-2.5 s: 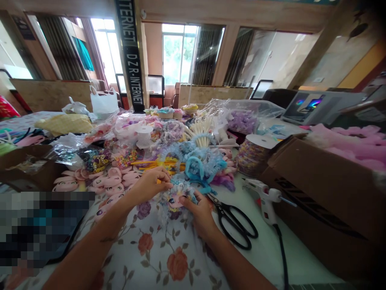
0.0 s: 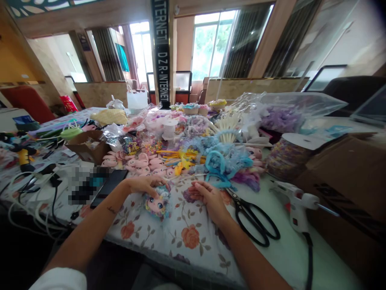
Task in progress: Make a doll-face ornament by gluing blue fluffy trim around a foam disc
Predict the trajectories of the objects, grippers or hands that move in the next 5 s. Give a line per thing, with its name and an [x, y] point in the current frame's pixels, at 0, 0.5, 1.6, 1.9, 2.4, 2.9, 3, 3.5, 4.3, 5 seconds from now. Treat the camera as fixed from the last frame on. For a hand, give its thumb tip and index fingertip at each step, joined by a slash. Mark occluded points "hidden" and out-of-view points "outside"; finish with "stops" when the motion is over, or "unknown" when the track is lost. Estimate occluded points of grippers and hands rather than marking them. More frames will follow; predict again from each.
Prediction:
doll-face ornament with blue fluffy trim: [156, 204] hidden [162, 187] stops
right hand: [195, 182]/[193, 183] [192, 186]/[191, 186] [194, 190]/[192, 192] [193, 190]/[191, 193] [192, 189]/[190, 193] [195, 188]/[193, 189] [202, 184]/[199, 183] [216, 187]/[210, 186] [197, 186]/[193, 177] [199, 182]/[195, 181]

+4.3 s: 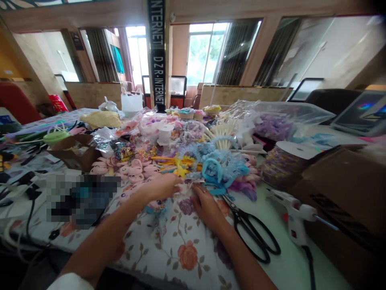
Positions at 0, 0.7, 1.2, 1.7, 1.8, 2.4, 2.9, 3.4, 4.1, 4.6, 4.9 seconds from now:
white spool of bead string: [165, 135] [165, 135] [165, 132] [177, 133] [188, 157] [208, 185] [203, 195] [223, 189] [230, 181] [232, 189] [205, 198]
left hand: [180, 187]/[183, 185] [161, 134]/[164, 124] [162, 133]/[164, 126] [171, 132]/[168, 122] [181, 153]/[179, 143] [200, 188]/[195, 183] [188, 194]/[187, 197] [192, 220]/[188, 227] [179, 223]/[172, 233] unknown
right hand: [194, 195]/[190, 185] [196, 192]/[192, 190] [195, 190]/[190, 189] [202, 181]/[202, 175] [212, 180]/[208, 169] [212, 190]/[204, 178] [211, 187]/[204, 180] [238, 181]/[216, 175] [244, 178]/[232, 171] [244, 179]/[224, 175] [207, 187]/[205, 182]

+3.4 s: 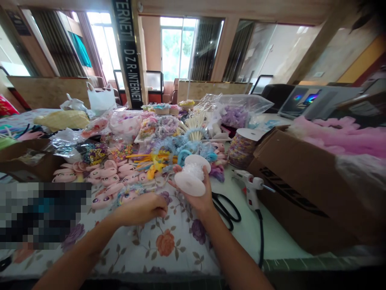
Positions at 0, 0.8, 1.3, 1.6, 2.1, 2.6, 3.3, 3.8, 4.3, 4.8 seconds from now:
white spool of bead string: [193, 176] [199, 168] [200, 175] [179, 186] [178, 171] stops
thin pearl bead string: hidden hidden hidden [106, 161] [163, 196] [168, 189] [168, 186] [166, 185] [164, 186] [165, 194]
left hand: [167, 209]/[164, 216] [147, 214]/[142, 225] unknown
right hand: [205, 166]/[187, 164] [209, 163]/[200, 158] [208, 164]/[194, 163] [179, 177]/[179, 173] [174, 172]/[179, 163] [170, 190]/[162, 189] [172, 180]/[170, 185] [168, 185]/[166, 183] [165, 187]/[164, 196] [164, 195]/[168, 204]

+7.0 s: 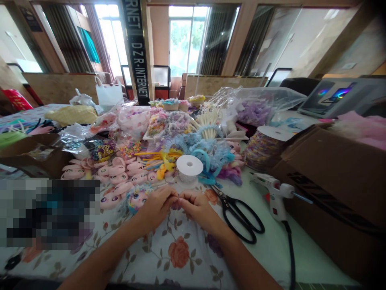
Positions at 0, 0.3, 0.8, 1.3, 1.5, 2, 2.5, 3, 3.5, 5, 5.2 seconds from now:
thin pearl bead string: [178, 197] [176, 199] [170, 188] [179, 184] [178, 185] [181, 203] [178, 203] [182, 235] [174, 219] [176, 227] [181, 224]
left hand: [176, 195]/[176, 203] [174, 199]/[173, 206] [168, 182]/[167, 188] [171, 185]/[172, 179] [173, 187]/[175, 184] [162, 188]/[172, 209] [174, 204]/[172, 213] [180, 237]/[187, 248] [175, 220]/[171, 224] [167, 240]/[172, 253] [176, 233]/[184, 240]
right hand: [176, 199]/[180, 208] [175, 206]/[178, 212] [179, 192]/[173, 195] [187, 183]/[184, 188] [185, 185]/[182, 191] [190, 189]/[192, 194] [186, 204]/[183, 200] [187, 244]/[183, 226] [179, 235]/[177, 214] [181, 215]/[182, 210] [180, 220]/[181, 216]

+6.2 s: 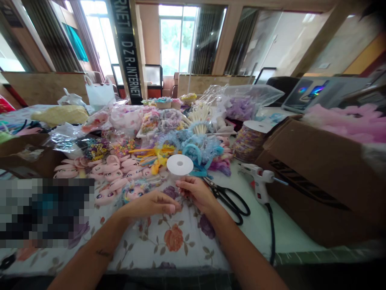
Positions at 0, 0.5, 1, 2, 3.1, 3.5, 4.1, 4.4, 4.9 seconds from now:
black-handled scissors: [226, 198] [226, 198] [226, 198] [221, 195] [204, 225] [204, 225] [203, 223] stops
thin pearl bead string: [179, 196] [183, 188] [182, 210] [178, 195] [175, 192] stops
right hand: [175, 182]/[179, 187] [188, 171]/[187, 180] [178, 177]/[182, 168] [224, 202]/[229, 198] [203, 239]/[208, 238] [198, 236]/[207, 234] [198, 236]/[206, 233] [197, 236]/[207, 233] [199, 227]/[211, 232]

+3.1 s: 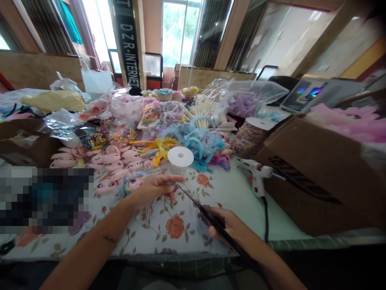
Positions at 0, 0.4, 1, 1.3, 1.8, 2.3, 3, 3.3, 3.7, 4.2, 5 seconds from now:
white spool of bead string: [180, 162] [180, 162] [180, 162] [180, 162] [180, 162] [180, 162] [178, 163] [181, 147] [144, 112] [137, 116] [136, 114]
black-handled scissors: [208, 215] [208, 215] [206, 214] [206, 214] [206, 212] [224, 190] [228, 195] stops
thin pearl bead string: [178, 184] [178, 183] [177, 183] [177, 184] [178, 183] [177, 184] [171, 180] [170, 176] [175, 182] [172, 179] [166, 168]
left hand: [177, 188]/[184, 180] [176, 188]/[183, 179] [176, 188]/[182, 178] [176, 188]/[182, 178] [176, 188]/[182, 176] [176, 187]/[182, 176] [173, 181]/[179, 169] [169, 178]/[175, 167] [175, 184]/[181, 174] [173, 180]/[177, 172] [167, 170]/[166, 164]
right hand: [205, 228]/[209, 227] [200, 225]/[208, 223] [200, 225]/[207, 223] [200, 225]/[208, 223] [201, 217]/[212, 222] [218, 188]/[219, 178] [184, 167]/[181, 159] [186, 145]/[188, 137] [144, 104]/[146, 99] [141, 117]/[143, 107] [172, 164]/[170, 169]

